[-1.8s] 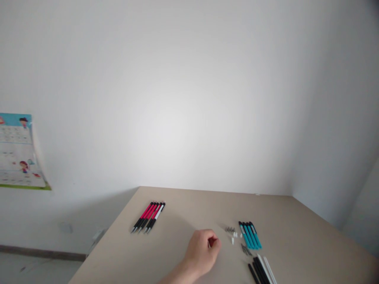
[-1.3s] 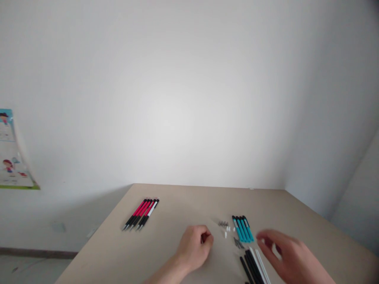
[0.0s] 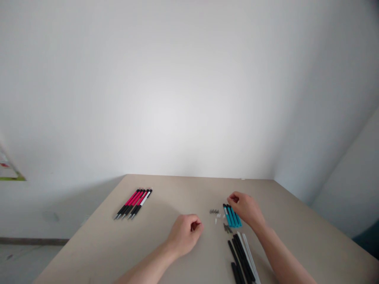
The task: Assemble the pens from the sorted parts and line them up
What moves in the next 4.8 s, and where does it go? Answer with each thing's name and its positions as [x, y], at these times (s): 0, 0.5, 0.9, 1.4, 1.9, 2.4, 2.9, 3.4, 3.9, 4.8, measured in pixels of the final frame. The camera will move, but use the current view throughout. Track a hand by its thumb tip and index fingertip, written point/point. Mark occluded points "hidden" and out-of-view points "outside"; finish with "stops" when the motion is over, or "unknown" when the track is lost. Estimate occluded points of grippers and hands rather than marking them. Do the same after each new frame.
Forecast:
turquoise pen barrel: [227, 215] [227, 215] [227, 215] [227, 215] [227, 215] [227, 215] [228, 216] [228, 215] [203, 218] [200, 208]
left hand: [201, 224]/[202, 233] [201, 226]/[201, 234] [202, 226]/[201, 234] [202, 226]/[202, 234] [202, 226]/[202, 234] [202, 226]/[202, 234] [201, 225]/[201, 234] [202, 226]/[202, 234] [201, 220]/[199, 229] [197, 212]/[199, 222]
right hand: [231, 198]/[230, 201] [225, 197]/[224, 199] [227, 201]/[225, 201] [234, 200]/[233, 202] [236, 203]/[237, 206] [228, 202]/[230, 206] [229, 209]/[231, 214] [227, 208]/[230, 215] [211, 211]/[215, 220] [249, 244]/[254, 247]

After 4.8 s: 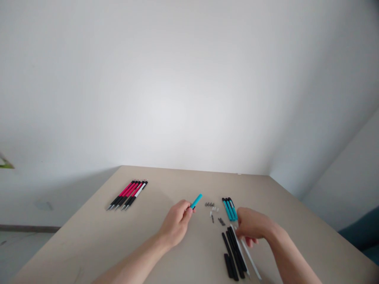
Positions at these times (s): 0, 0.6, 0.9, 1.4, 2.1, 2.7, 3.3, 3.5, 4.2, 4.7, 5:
turquoise pen barrel: [196, 202] [198, 208] [198, 208] [190, 205] [188, 208] [192, 207] [196, 215] [197, 213] [188, 212] stops
white ink refill: [242, 245] [220, 215] [212, 203] [206, 202] [214, 210] [212, 212] [213, 218] [210, 208] [206, 201] [214, 210] [213, 214]
left hand: [192, 206]/[194, 215] [196, 213]/[196, 220] [195, 212]/[194, 220] [196, 207]/[193, 216] [193, 203]/[197, 213] [197, 208]/[200, 208] [201, 217]/[198, 226] [200, 216]/[202, 222] [198, 209]/[197, 218] [196, 210]/[200, 215] [195, 211]/[198, 216]
right hand: [242, 237]/[247, 240] [221, 209]/[225, 213] [213, 204]/[212, 208] [210, 202]/[202, 204] [213, 212]/[212, 216] [208, 206]/[206, 207] [200, 211]/[200, 215] [201, 218]/[201, 202] [213, 204]/[205, 208] [217, 218]/[212, 218] [217, 219]/[215, 222]

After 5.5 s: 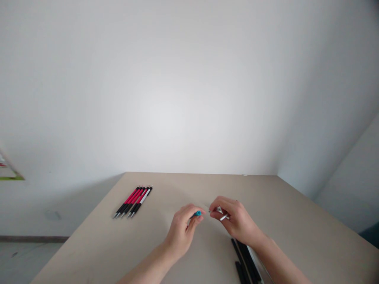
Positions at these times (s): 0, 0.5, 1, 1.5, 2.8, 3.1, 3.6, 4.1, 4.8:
white ink refill: [224, 217] [212, 217] [206, 211] [203, 212] [196, 208] [197, 209] [199, 211] stops
small metal spring: [210, 213] [206, 218] [206, 218] hidden [204, 205] [203, 208] [203, 209] stops
left hand: [202, 214]/[206, 216] [202, 218]/[205, 214] [198, 211]/[200, 219] [202, 219]/[205, 224] [188, 212]/[189, 219] [188, 213]/[189, 220] [194, 213]/[195, 222] stops
right hand: [214, 213]/[212, 215] [211, 221]/[207, 218] [215, 209]/[211, 214] [208, 215]/[206, 220] [210, 203]/[209, 207] [208, 204]/[207, 208] [212, 203]/[209, 204] [235, 202]/[234, 206] [235, 248]/[235, 246]

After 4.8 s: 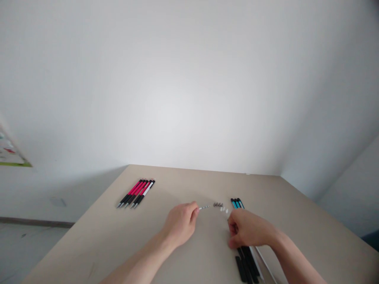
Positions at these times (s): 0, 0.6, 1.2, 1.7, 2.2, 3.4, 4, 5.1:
thin black pen tube: [237, 248] [220, 221] [219, 207] [208, 212] [207, 211] [205, 213] [205, 212] [207, 209]
left hand: [196, 209]/[197, 217] [197, 210]/[198, 218] [196, 210]/[198, 219] [200, 218]/[205, 210] [201, 215]/[202, 219] [198, 214]/[201, 219] [198, 212]/[201, 218] [199, 211]/[203, 215]
right hand: [236, 244]/[236, 242] [222, 223]/[222, 226] [221, 208]/[218, 209] [209, 212]/[205, 212] [212, 213]/[209, 212] [210, 208]/[219, 222] stops

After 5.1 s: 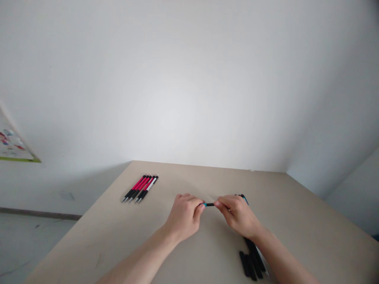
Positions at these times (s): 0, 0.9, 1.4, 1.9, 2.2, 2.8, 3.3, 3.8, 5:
turquoise pen barrel: [203, 204] [201, 205] [199, 203] [199, 206] [201, 207] [197, 205] [197, 206] [197, 205] [195, 199]
thin black pen tube: [210, 204] [210, 205] [210, 200] [211, 203] [212, 205] [208, 203] [208, 203] [208, 203] [205, 195]
thin black pen tube: hidden hidden [246, 241] [245, 242] [239, 236] [227, 202] [228, 201] [240, 235] hidden
black rubber pen grip: [244, 263] [244, 263] [244, 263] [244, 263] [244, 263] [244, 263] [244, 263] [244, 263] [216, 227]
right hand: [215, 202]/[224, 217] [214, 201]/[227, 217] [251, 231]/[250, 231] [247, 234]/[247, 233] [241, 238]/[245, 237] [228, 204]/[223, 205] [229, 203]/[224, 204] [244, 232]/[246, 238] [220, 230]/[222, 234]

